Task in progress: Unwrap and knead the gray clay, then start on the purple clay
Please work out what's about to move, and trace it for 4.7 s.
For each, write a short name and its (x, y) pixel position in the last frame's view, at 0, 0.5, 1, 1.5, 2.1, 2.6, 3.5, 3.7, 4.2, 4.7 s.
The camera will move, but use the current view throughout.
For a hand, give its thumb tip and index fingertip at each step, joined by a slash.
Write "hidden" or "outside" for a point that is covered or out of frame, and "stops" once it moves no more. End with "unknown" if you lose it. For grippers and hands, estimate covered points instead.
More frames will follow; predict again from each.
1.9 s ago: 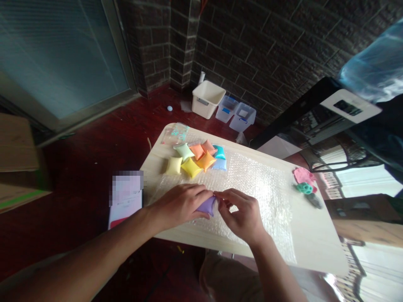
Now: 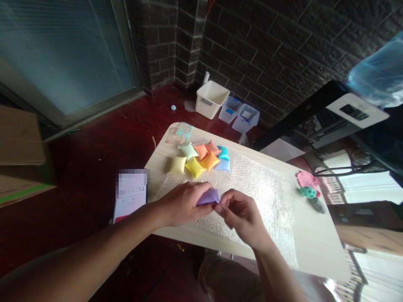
left hand: (216, 206)/(213, 199) (215, 199)/(209, 197) (212, 197)/(211, 192) (210, 196)/(214, 185) (203, 196)/(214, 189) (204, 197)/(217, 185) (208, 202)/(219, 191) (210, 206)/(219, 194) (208, 205)/(219, 198) (211, 207)/(221, 199)
right hand: (218, 208)/(222, 209) (217, 197)/(222, 204) (214, 202)/(222, 201) (217, 200)/(223, 191) (220, 194)/(216, 191) (221, 195)/(213, 187) (224, 194)/(223, 185) (222, 196)/(218, 191) (224, 200)/(221, 203) (226, 198)/(218, 196)

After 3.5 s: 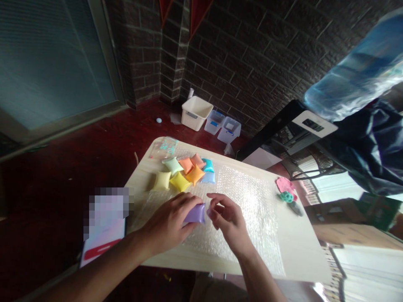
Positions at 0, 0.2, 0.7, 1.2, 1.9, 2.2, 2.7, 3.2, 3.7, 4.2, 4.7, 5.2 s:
left hand: (193, 219)/(204, 206) (195, 223)/(204, 209) (194, 222)/(204, 213) (197, 224)/(206, 213) (194, 210)/(202, 199) (200, 214)/(200, 208) (200, 213)/(196, 218) (200, 214)/(205, 200) (202, 212)/(202, 196) (202, 209)/(204, 201) (193, 194)/(191, 214) (209, 216)/(204, 204)
right hand: (208, 209)/(207, 199) (207, 211)/(202, 207) (208, 215)/(205, 219) (210, 213)/(203, 212) (211, 207)/(207, 211) (202, 219)/(207, 216) (202, 218)/(207, 220) (206, 212)/(213, 216) (205, 213)/(212, 214) (203, 222)/(209, 223) (207, 215)/(209, 215) (213, 208)/(214, 216)

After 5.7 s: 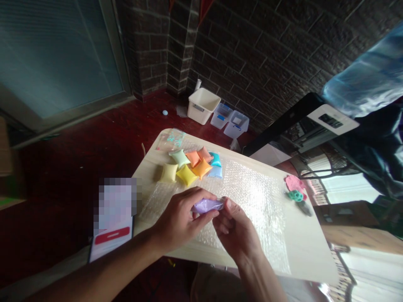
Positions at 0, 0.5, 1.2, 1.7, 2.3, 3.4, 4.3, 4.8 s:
purple clay packet: (207, 206) (200, 197) (201, 200) (202, 200) (206, 202) (209, 205) (202, 198) (202, 198)
left hand: (217, 210)/(216, 204) (215, 201)/(210, 195) (213, 202)/(206, 200) (208, 205)/(202, 209) (209, 195)/(208, 211) (222, 198)/(216, 198) (214, 201)/(209, 189) (212, 201)/(207, 190)
right hand: (226, 200)/(229, 215) (216, 207)/(219, 205) (213, 204)/(217, 208) (221, 198)/(223, 214) (212, 208)/(219, 209) (221, 217)/(222, 223) (211, 211)/(214, 211) (218, 207)/(217, 206)

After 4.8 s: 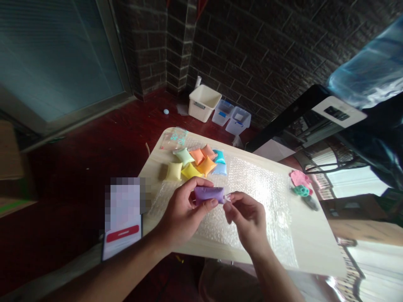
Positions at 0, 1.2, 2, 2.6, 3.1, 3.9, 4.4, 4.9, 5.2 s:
purple clay packet: (209, 195) (207, 203) (205, 208) (203, 209) (202, 205) (205, 204) (206, 214) (202, 211) (201, 216)
left hand: (220, 198)/(213, 187) (215, 196)/(212, 201) (222, 221)/(221, 209) (224, 217)/(217, 218) (222, 214)/(212, 221) (208, 183)/(213, 204) (211, 190)/(208, 221) (208, 188)/(211, 220) (209, 195)/(206, 228)
right hand: (225, 204)/(224, 203) (217, 215)/(212, 194) (216, 232)/(209, 205) (214, 238)/(203, 207) (220, 238)/(210, 201) (214, 214)/(212, 203) (214, 208)/(214, 206) (214, 213)/(209, 202) (214, 215)/(208, 207)

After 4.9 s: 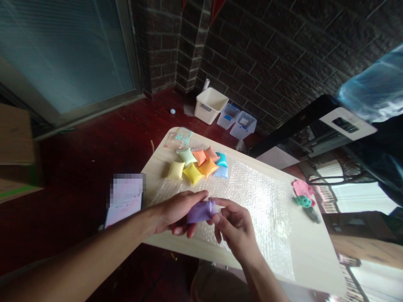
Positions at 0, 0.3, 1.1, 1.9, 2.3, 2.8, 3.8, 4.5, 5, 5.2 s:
purple clay packet: (201, 211) (199, 216) (197, 211) (200, 211) (207, 205) (203, 210) (193, 209) (200, 205) (207, 208) (206, 210)
left hand: (209, 190)/(209, 221) (208, 196)/(203, 229) (202, 190)/(195, 210) (209, 190)/(193, 213) (213, 196)/(209, 203) (208, 188)/(199, 204) (201, 188)/(191, 202) (212, 222)/(204, 205) (209, 214)/(204, 203) (207, 211)/(202, 203)
right hand: (212, 214)/(208, 203) (212, 217)/(207, 208) (207, 217)/(202, 208) (206, 209)/(203, 212) (219, 200)/(215, 206) (211, 215)/(204, 205) (199, 227)/(196, 203) (208, 210)/(202, 199) (215, 199)/(210, 204) (213, 201)/(209, 208)

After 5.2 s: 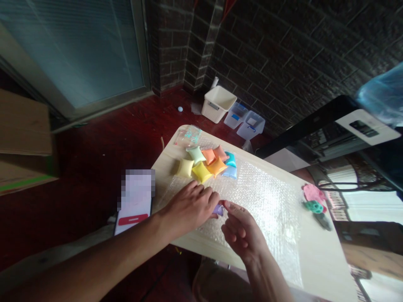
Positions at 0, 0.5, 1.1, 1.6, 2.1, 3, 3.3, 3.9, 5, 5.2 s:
purple clay packet: (215, 209) (214, 205) (214, 211) (209, 234) (204, 232) (205, 233) (210, 222) (215, 210) (208, 213) (205, 212)
left hand: (217, 211)/(212, 202) (209, 204)/(208, 203) (228, 223)/(213, 228) (231, 227)/(223, 260) (221, 257)/(211, 252) (208, 246)/(210, 254) (223, 223)/(223, 227) (224, 191)/(220, 205) (214, 191)/(210, 204) (213, 189)/(209, 203)
right hand: (224, 201)/(219, 207) (211, 210)/(215, 216) (228, 215)/(220, 212) (221, 245)/(223, 221) unknown

